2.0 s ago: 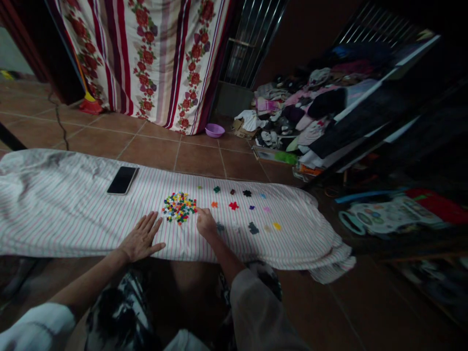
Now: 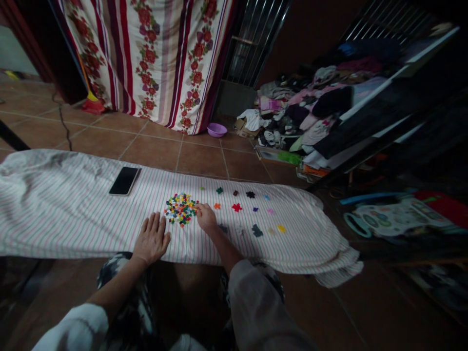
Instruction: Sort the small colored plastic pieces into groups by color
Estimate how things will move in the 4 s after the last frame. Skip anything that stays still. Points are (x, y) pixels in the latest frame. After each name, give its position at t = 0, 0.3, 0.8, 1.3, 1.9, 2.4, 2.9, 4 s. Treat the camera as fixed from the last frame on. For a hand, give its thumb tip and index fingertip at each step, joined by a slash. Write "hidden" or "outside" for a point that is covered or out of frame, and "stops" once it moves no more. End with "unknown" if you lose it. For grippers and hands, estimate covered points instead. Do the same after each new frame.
small yellow plastic piece: hidden hidden (195, 208) (197, 208) (223, 210) (245, 211) (284, 225) (283, 224)
right hand: (199, 211)/(193, 208) (199, 211)/(194, 209) (197, 210)/(193, 208) (197, 210)/(194, 206) (223, 212)/(219, 209) (246, 211)/(243, 210) (288, 226)/(282, 224) (286, 224)/(282, 219)

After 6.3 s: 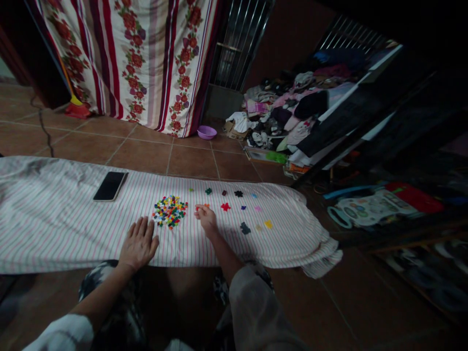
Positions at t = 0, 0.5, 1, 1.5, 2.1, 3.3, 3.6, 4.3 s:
small red plastic piece: (197, 213) (223, 208) (232, 207) (229, 206) (229, 206) hidden hidden hidden
small red plastic piece: hidden hidden hidden hidden hidden (185, 210) (186, 211) (201, 208)
right hand: (198, 208)/(194, 207) (224, 205)/(221, 204) (234, 207)/(230, 204) (231, 207)/(228, 204) (233, 206)/(229, 202) (186, 215)/(183, 213) (187, 214)/(184, 213) (201, 210)/(198, 208)

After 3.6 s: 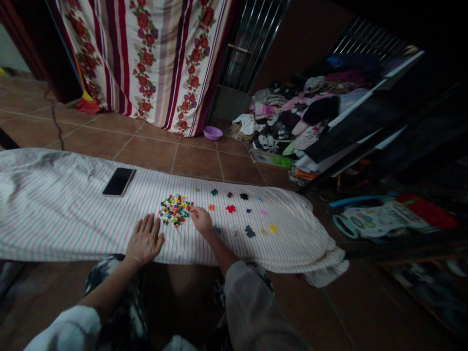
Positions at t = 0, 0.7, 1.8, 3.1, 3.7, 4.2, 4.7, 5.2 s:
small red plastic piece: (191, 211) (206, 208) (233, 211) hidden hidden hidden hidden hidden
right hand: (192, 214)/(189, 212) (206, 211)/(203, 208) (237, 214)/(233, 211) (207, 209)/(201, 207) (195, 207)/(189, 206) stops

